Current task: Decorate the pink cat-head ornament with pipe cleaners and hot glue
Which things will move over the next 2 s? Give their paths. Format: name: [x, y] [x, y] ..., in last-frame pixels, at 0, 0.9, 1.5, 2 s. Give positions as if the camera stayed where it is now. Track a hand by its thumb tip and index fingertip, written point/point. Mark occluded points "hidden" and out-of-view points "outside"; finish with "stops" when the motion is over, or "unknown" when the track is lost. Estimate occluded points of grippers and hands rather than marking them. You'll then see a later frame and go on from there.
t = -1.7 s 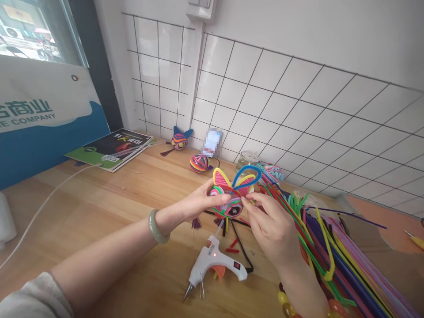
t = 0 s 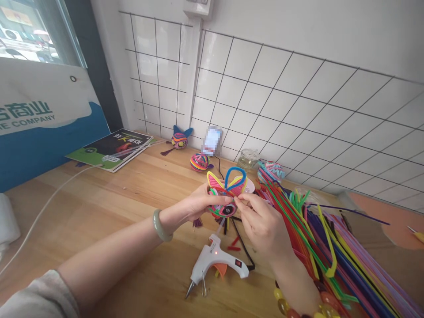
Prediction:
left hand: [233, 201]/[234, 195] [233, 202]/[236, 191] [221, 177]/[233, 184] [221, 177]/[233, 185]

